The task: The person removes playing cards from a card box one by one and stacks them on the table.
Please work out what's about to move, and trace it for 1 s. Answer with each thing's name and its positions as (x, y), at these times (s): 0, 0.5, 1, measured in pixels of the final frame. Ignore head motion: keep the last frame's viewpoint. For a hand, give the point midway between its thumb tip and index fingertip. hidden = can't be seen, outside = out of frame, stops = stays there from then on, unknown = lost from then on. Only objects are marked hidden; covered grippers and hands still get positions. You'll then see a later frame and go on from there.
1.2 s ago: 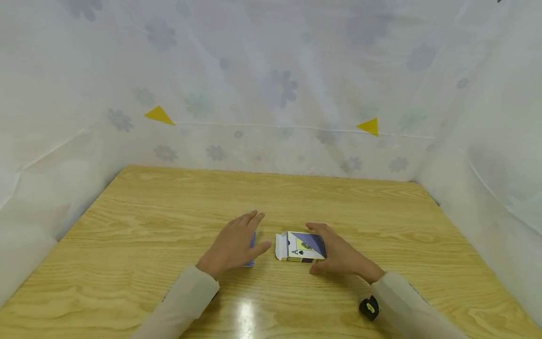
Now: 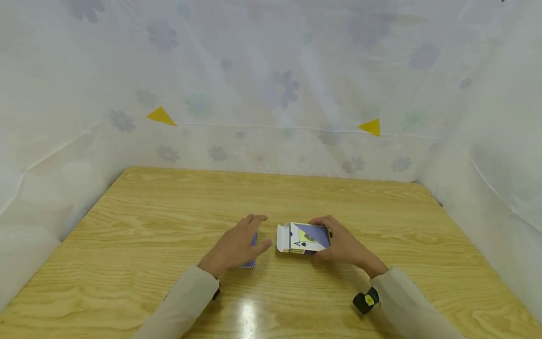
playing card box: (308, 238) (306, 230) (300, 227)
left hand: (271, 229) (272, 221) (277, 217)
right hand: (313, 240) (312, 231) (307, 228)

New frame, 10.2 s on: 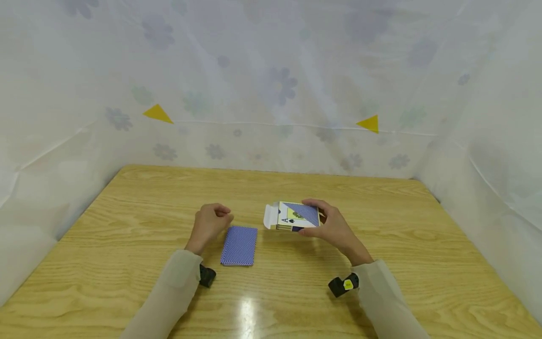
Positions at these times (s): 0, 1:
left hand: (233, 215) (266, 220)

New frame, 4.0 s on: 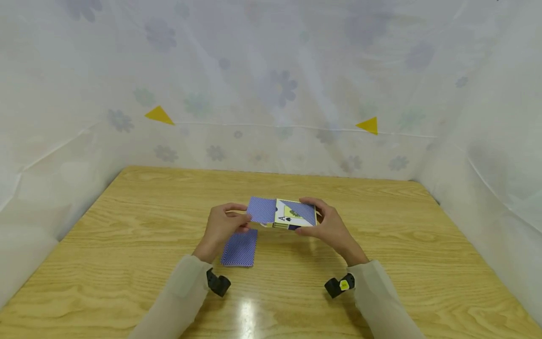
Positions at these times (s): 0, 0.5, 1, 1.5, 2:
blue-backed playing card: (262, 210) (261, 209) (257, 208) (250, 209) (241, 224)
left hand: (252, 213) (250, 211) (242, 208) (234, 206) (231, 207)

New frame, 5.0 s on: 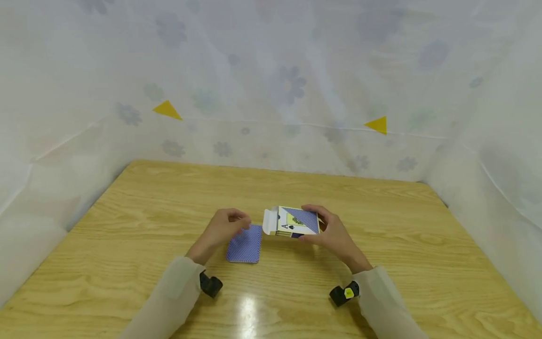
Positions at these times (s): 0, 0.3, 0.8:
left hand: (252, 220) (259, 221) (268, 222)

